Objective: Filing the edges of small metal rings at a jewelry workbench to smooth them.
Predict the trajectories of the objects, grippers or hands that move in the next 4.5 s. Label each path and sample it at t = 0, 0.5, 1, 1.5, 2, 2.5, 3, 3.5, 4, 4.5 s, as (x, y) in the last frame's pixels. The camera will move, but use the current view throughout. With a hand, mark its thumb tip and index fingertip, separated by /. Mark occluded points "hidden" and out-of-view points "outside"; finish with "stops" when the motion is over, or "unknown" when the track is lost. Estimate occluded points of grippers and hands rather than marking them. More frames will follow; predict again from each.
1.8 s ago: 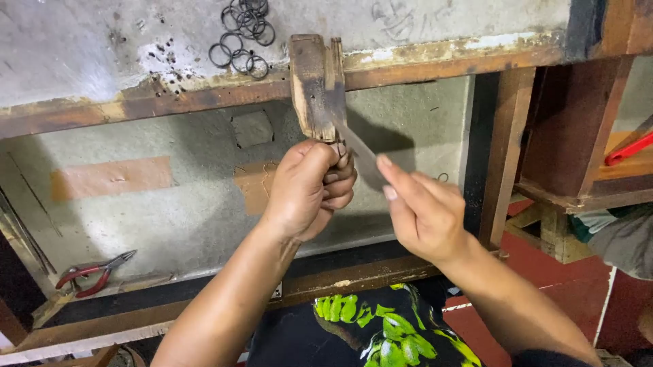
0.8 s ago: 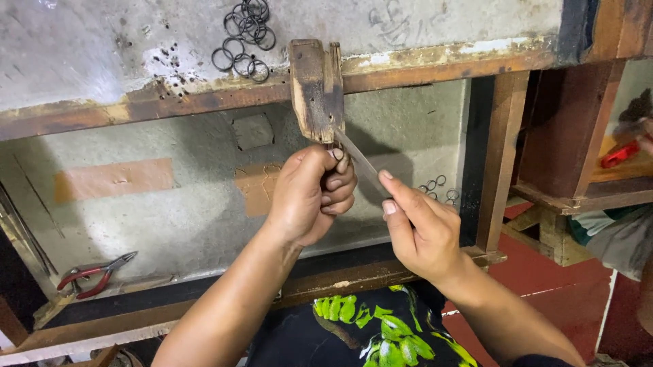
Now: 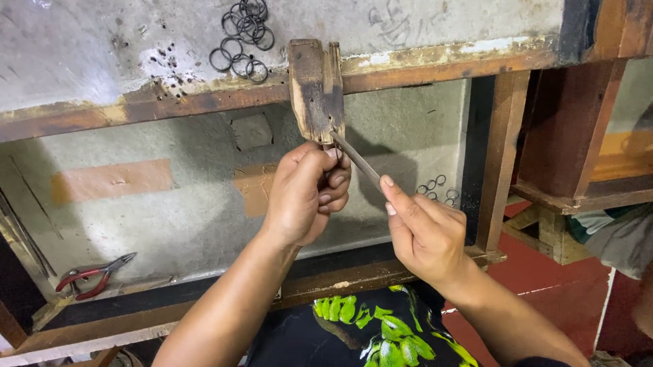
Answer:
flat metal hand file: (360, 163) (366, 169) (363, 168) (343, 144) (329, 128) (321, 120) (333, 120) (372, 118) (402, 181) (401, 208)
small dark metal ring: (335, 155) (337, 154) (336, 154) (335, 154) (336, 154) (335, 155) (335, 156) (344, 167) (367, 220) (369, 236)
left hand: (336, 157)/(342, 165) (338, 155)/(341, 168) (338, 157)/(339, 168) (340, 156)/(337, 169) (340, 156)/(336, 171) (338, 155)/(337, 170) (339, 157)/(336, 171) (345, 169)/(347, 178) (368, 220)/(365, 211) (357, 239)/(357, 227)
right hand: (396, 202)/(381, 182) (395, 205)/(382, 182) (395, 203)/(379, 182) (381, 184)/(365, 162) (371, 170)/(354, 147) (365, 165)/(348, 141) (373, 167)/(357, 140) (382, 173)/(380, 137) (383, 226)/(378, 213) (378, 243)/(380, 228)

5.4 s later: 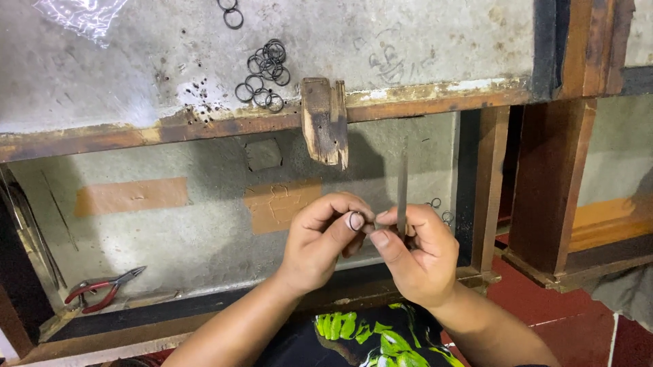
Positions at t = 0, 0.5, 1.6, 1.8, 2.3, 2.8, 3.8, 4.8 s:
flat metal hand file: (402, 192) (388, 173) (356, 125) (353, 125) (344, 128) (355, 165) (367, 184) (360, 184)
small dark metal ring: (356, 221) (361, 214) (343, 176) (343, 176) (340, 172) (342, 169) stops
left hand: (358, 218)/(367, 220) (359, 211)/(363, 213) (340, 171)/(345, 185) (339, 169)/(344, 185) (335, 170)/(340, 183) (340, 168)/(343, 178) (344, 174)/(342, 177) (344, 172)/(341, 168)
right hand: (379, 234)/(385, 219) (366, 218)/(368, 203) (347, 176)/(344, 177) (344, 174)/(340, 177) (350, 172)/(347, 175) (385, 215)/(373, 180) (389, 218)/(381, 191) (382, 224)/(374, 199)

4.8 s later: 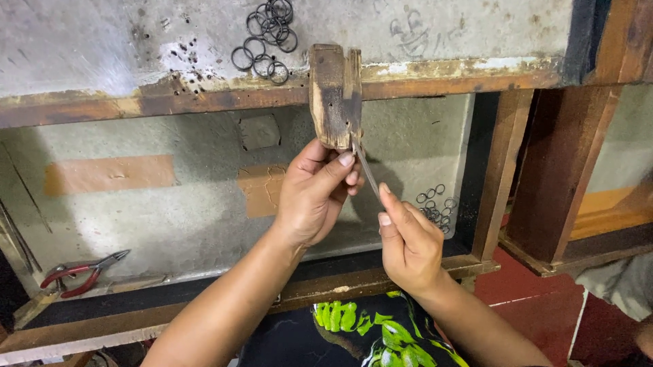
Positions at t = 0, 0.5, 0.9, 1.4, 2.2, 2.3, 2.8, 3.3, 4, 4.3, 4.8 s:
flat metal hand file: (367, 171) (366, 171) (360, 153) (362, 151) (357, 150) (360, 154) (357, 148) (352, 133) (378, 165) (388, 130) (364, 94)
right hand: (389, 216)/(383, 188) (384, 216)/(380, 188) (378, 204)/(375, 174) (381, 202)/(376, 175) (377, 187)/(367, 158) (380, 201)/(373, 173) (381, 195)/(371, 165) (372, 179)/(364, 150) (400, 210)/(392, 180) (370, 174)/(368, 152) (360, 151)/(355, 148)

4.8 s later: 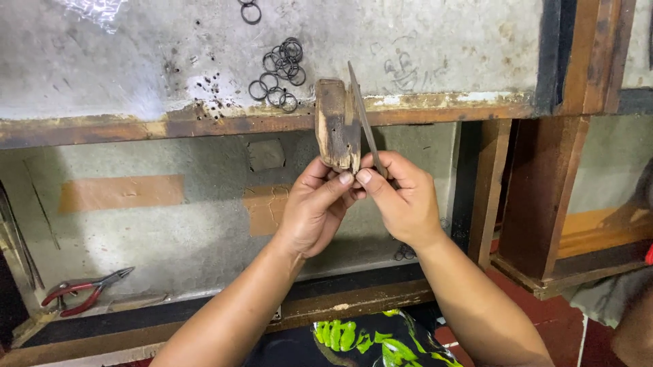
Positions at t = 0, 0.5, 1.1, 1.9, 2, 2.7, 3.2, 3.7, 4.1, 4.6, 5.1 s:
flat metal hand file: (364, 120) (373, 186) (371, 132) (375, 118) (375, 118) (377, 118) (370, 185) (365, 179) (361, 169) (370, 191) (359, 168)
left hand: (352, 174)/(350, 164) (352, 178)/(349, 169) (358, 179)/(352, 167) (356, 181)/(347, 171) (356, 181)/(344, 173) stops
right hand: (361, 170)/(356, 167) (394, 224)/(387, 197) (365, 179)/(363, 170) (368, 174)/(363, 172) (367, 174)/(363, 171) (364, 172)/(363, 168) (390, 224)/(382, 194) (384, 220)/(376, 188) (384, 215)/(375, 184) (391, 233)/(383, 204) (383, 213)/(374, 185)

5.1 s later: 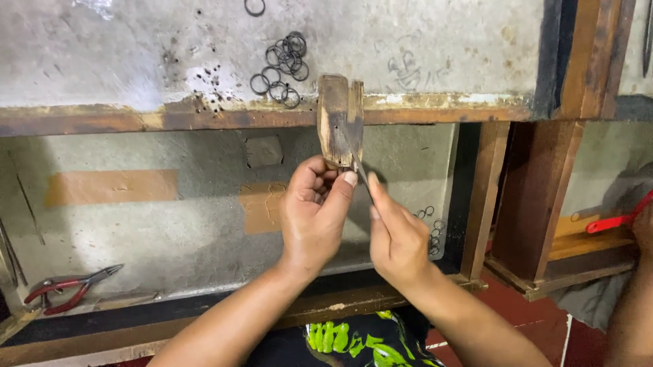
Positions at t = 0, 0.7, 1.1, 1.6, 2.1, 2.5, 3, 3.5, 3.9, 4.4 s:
flat metal hand file: (358, 165) (359, 165) (354, 155) (365, 180) (428, 209) (436, 242) (443, 287) (430, 331) (431, 321) (445, 296)
small dark metal ring: (353, 172) (353, 170) (352, 169) (352, 170) (391, 262) (394, 285) (395, 302) (395, 307) (392, 306) (388, 298)
left hand: (347, 173)/(339, 169) (346, 174)/(339, 167) (345, 171)/(338, 166) (345, 173)/(338, 166) (389, 267)/(384, 242) (386, 290)/(385, 270) (387, 304)/(395, 294) (384, 306)/(394, 292) (383, 304)/(393, 291) (380, 300)/(385, 286)
right hand: (381, 211)/(373, 183) (377, 205)/(367, 176) (372, 196)/(365, 167) (385, 223)/(377, 196) (404, 257)/(384, 235) (406, 284)/(397, 274) (408, 309)/(401, 295) (398, 325)/(397, 315) (396, 325)/(399, 312) (397, 316)/(397, 294)

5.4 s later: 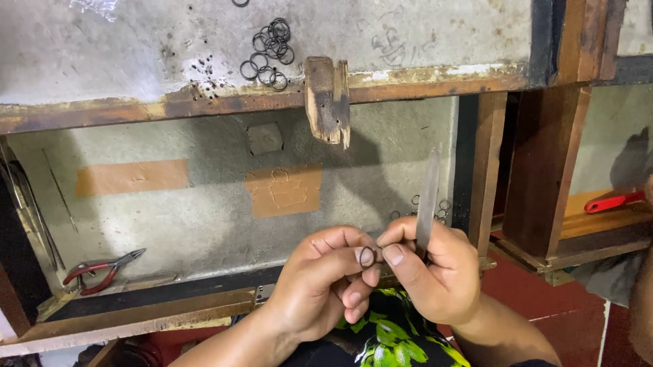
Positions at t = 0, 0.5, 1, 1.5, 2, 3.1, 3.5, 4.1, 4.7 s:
flat metal hand file: (428, 202) (424, 213) (423, 230) (433, 237) (441, 245) (435, 247) (436, 245) (440, 240) (432, 234)
small dark metal ring: (366, 257) (367, 247) (371, 265) (376, 276) (381, 286) (387, 294) (387, 293) (382, 278) (380, 268)
left hand: (373, 255)/(371, 260) (358, 244)/(360, 235) (365, 273)/(361, 260) (370, 289)/(366, 271) (382, 304)/(371, 288) (381, 312)/(389, 305) (384, 314)/(388, 303) (383, 295)/(372, 274) (373, 282)/(372, 265)
right hand: (392, 247)/(383, 246) (379, 280)/(384, 256) (381, 274)/(381, 264) (388, 279)/(384, 269) (394, 282)/(383, 275) (395, 289)/(377, 277) (396, 288)/(377, 274) (394, 275)/(382, 265) (390, 270)/(385, 258)

